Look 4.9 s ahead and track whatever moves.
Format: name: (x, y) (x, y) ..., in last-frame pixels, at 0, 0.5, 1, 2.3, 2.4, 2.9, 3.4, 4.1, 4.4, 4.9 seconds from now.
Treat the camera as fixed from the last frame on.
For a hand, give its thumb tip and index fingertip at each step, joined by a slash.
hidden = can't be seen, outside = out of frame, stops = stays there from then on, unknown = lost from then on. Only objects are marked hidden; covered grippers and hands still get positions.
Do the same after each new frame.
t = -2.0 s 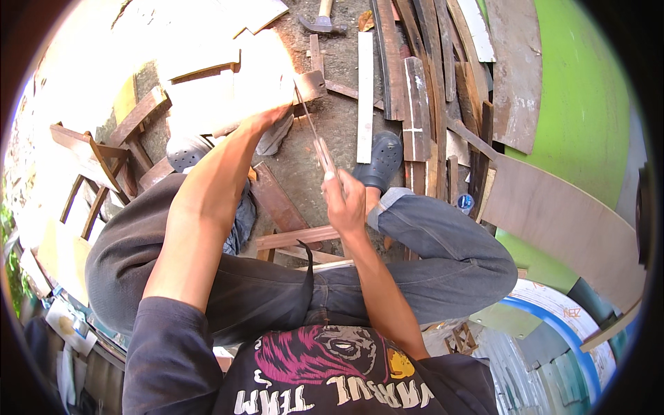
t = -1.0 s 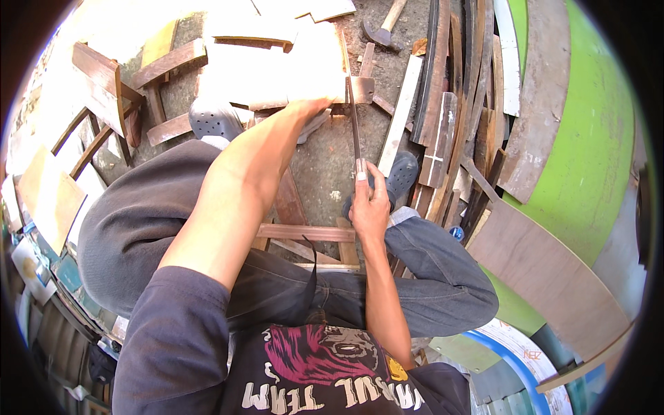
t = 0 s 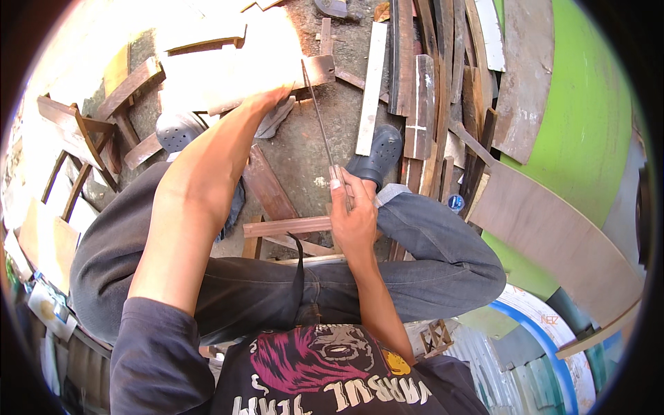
hand saw with wooden handle: (326, 145) (317, 90) (317, 99) (329, 153) (326, 121) (323, 98) (327, 149) (324, 100) (321, 96) (360, 81)
left hand: (311, 121)/(305, 110) (293, 123)/(286, 113) (293, 118)/(285, 108) (316, 118)/(306, 109) (317, 120)/(308, 110) (317, 119)/(307, 110) (309, 92)/(296, 84) (297, 100)/(285, 94) (299, 94)/(286, 88) (307, 94)/(292, 86)
right hand: (338, 173)/(340, 160) (331, 127)/(334, 122) (319, 149)/(333, 118) (337, 200)/(344, 172) (340, 177)/(346, 149) (340, 157)/(347, 127) (336, 186)/(342, 157) (329, 146)/(337, 114) (323, 146)/(335, 116) (366, 133)/(382, 106)

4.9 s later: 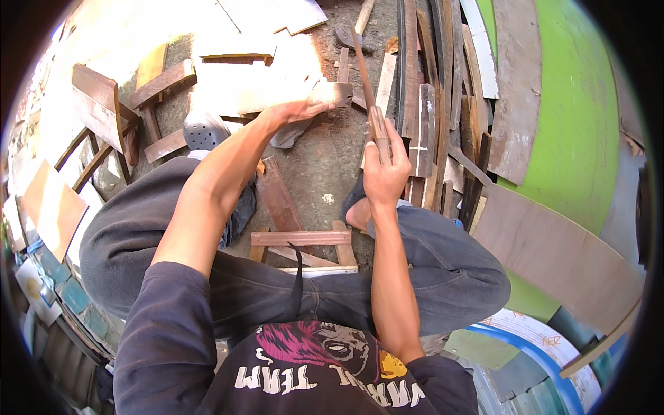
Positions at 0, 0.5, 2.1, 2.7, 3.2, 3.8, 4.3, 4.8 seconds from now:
hand saw with wooden handle: (369, 99) (393, 129) (344, 152) (343, 142) (343, 155) (350, 115) (342, 112) (339, 140)
left hand: (321, 115)/(307, 108) (337, 133)/(349, 109) (325, 108)/(316, 101) (316, 101)/(314, 96) (312, 99)/(310, 95) (322, 101)/(317, 103) (316, 100)/(316, 97) (309, 98)/(309, 97)
right hand: (374, 143)/(387, 121) (391, 179)/(404, 157) (343, 203)/(359, 182) (341, 196)/(355, 171) (346, 198)/(360, 173) (348, 171)/(358, 146) (342, 167)/(352, 140) (340, 183)/(351, 157)

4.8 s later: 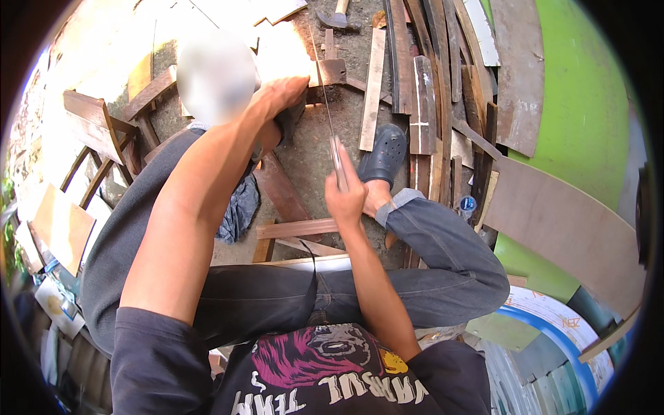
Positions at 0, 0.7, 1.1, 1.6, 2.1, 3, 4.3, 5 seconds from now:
hand saw with wooden handle: (331, 124) (329, 91) (334, 92) (325, 88) (363, 84) (387, 144) (331, 118) (332, 98)
left hand: (300, 85)/(299, 84) (301, 89)/(301, 88) (308, 87)/(306, 86) (295, 90)/(296, 91) (307, 97)/(306, 95) (327, 139)/(333, 118) (310, 91)/(297, 93) (304, 94)/(300, 97)
right hand: (337, 168)/(345, 141) (337, 141)/(346, 113) (340, 144)/(349, 118) (333, 131)/(342, 104) (364, 134)/(384, 105) (401, 203)/(408, 178) (339, 153)/(341, 141) (337, 131)/(340, 126)

